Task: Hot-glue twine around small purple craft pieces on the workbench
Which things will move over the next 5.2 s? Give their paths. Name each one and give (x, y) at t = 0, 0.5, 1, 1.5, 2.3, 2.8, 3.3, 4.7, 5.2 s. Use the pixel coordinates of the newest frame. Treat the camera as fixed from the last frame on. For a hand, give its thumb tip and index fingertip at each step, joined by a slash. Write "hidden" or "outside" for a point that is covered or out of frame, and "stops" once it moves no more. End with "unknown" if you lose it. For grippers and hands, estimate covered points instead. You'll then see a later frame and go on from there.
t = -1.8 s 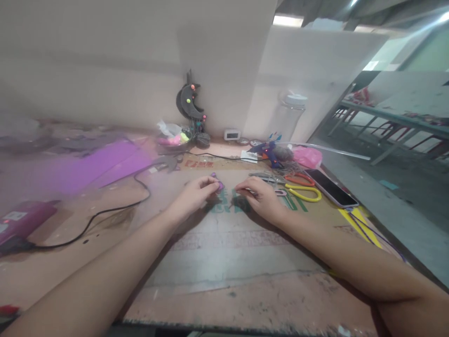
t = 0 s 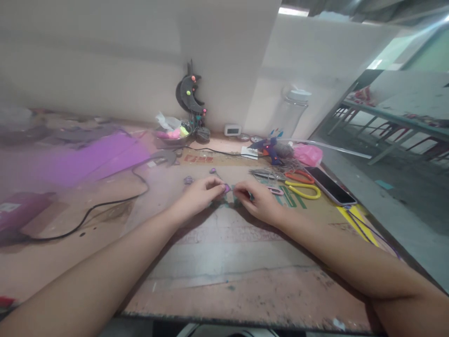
left hand: (228, 187)/(226, 193) (228, 186)/(225, 190) (233, 192)/(228, 192) (231, 190)/(227, 193) (232, 193)/(232, 194) stops

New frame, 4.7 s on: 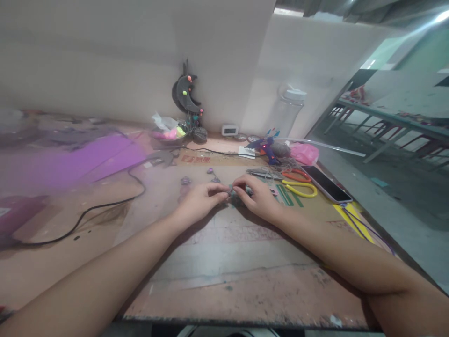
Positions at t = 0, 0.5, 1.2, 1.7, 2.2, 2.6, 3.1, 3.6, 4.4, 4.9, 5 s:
small purple flower piece: hidden hidden (240, 195) (251, 191) (254, 191) hidden hidden hidden hidden (252, 193) (252, 193)
left hand: (230, 195)/(232, 192) (231, 195)/(231, 194) (230, 191)/(226, 196) (227, 189)/(224, 195) (225, 187)/(222, 193) (226, 190)/(223, 197) (227, 192)/(223, 195) (227, 193)/(223, 197) (231, 187)/(228, 191) stops
right hand: (235, 189)/(233, 189) (236, 187)/(234, 187) (244, 183)/(232, 182) (253, 168)/(244, 171) (253, 166)/(251, 174) (246, 176)/(241, 177) (247, 183)/(237, 182) (249, 184)/(241, 182) (249, 193)/(245, 197) (254, 181)/(248, 177) (254, 183)/(247, 178)

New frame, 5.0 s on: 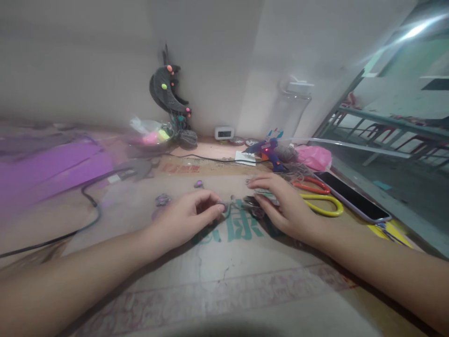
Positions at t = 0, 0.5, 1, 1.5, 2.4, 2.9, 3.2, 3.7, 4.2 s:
right hand: (259, 200)/(248, 193) (259, 220)/(245, 224) (256, 220)/(242, 223) (253, 224)/(240, 222) (254, 226)/(240, 223) (258, 203)/(256, 206) (257, 203)/(255, 204) (257, 205)/(251, 202) (263, 208)/(252, 208)

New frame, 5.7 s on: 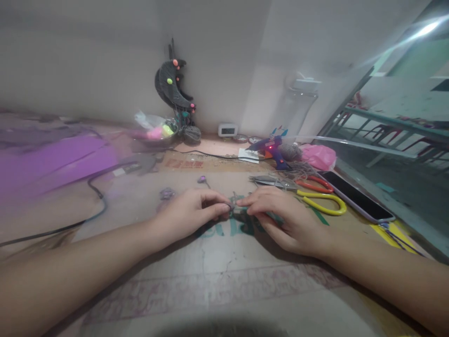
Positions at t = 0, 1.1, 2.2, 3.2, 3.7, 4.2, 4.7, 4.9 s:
small purple flower piece: (259, 212) (259, 212) (259, 212) (259, 212) (259, 212) (259, 212) (250, 233) (251, 223)
small metal thread snips: (265, 198) (265, 198) (262, 189) (243, 205) (243, 208) (243, 209) (261, 182) (256, 187)
left hand: (229, 207)/(231, 213) (230, 205)/(231, 213) (227, 197)/(226, 207) (230, 203)/(228, 217) (232, 205)/(229, 218) (231, 206)/(230, 219) (229, 201)/(227, 214) (230, 202)/(227, 215)
right hand: (260, 216)/(247, 217) (265, 204)/(256, 200) (267, 192)/(255, 192) (246, 209)/(240, 199) (244, 212)/(238, 203) (245, 211)/(239, 204) (261, 190)/(251, 176) (257, 192)/(248, 176)

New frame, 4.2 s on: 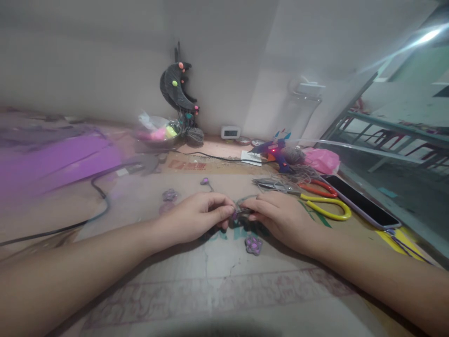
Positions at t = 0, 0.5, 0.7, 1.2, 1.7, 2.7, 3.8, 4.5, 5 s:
small purple flower piece: (253, 245) (254, 237) (254, 227) (254, 229) (254, 229) (255, 228) hidden hidden hidden
small metal thread snips: (246, 213) (265, 185) (259, 190) stops
right hand: (249, 214)/(242, 207) (264, 193)/(255, 179) (260, 195)/(251, 179) (258, 197)/(249, 189) (282, 199)/(272, 201) (277, 221)/(267, 234) (267, 234)/(253, 237) stops

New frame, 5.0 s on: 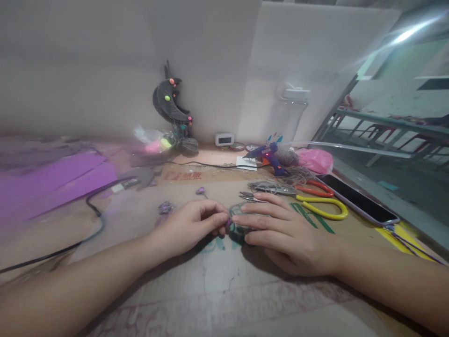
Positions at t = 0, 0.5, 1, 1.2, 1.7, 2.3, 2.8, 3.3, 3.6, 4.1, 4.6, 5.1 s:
small purple flower piece: (229, 223) (229, 222) (229, 222) (229, 221) (230, 221) (229, 222) (229, 222) (229, 221) (229, 222) (229, 221) (235, 222) (240, 234)
left hand: (229, 215)/(228, 226) (229, 215)/(229, 224) (229, 214)/(229, 224) (229, 215)/(228, 225) (229, 215)/(229, 224) (231, 215)/(229, 226) (229, 213)/(229, 224) (229, 213)/(229, 223) (231, 213)/(229, 223) (231, 214)/(229, 224) (235, 222)/(235, 228) (243, 237)/(237, 236)
right hand: (262, 239)/(247, 243) (261, 238)/(247, 241) (260, 237)/(246, 240) (260, 237)/(246, 240) (262, 238)/(245, 240) (261, 232)/(242, 230) (262, 236)/(242, 235) (261, 237)/(242, 238) (260, 238)/(243, 238) (262, 237)/(241, 238) (247, 231)/(239, 218) (244, 233)/(245, 237)

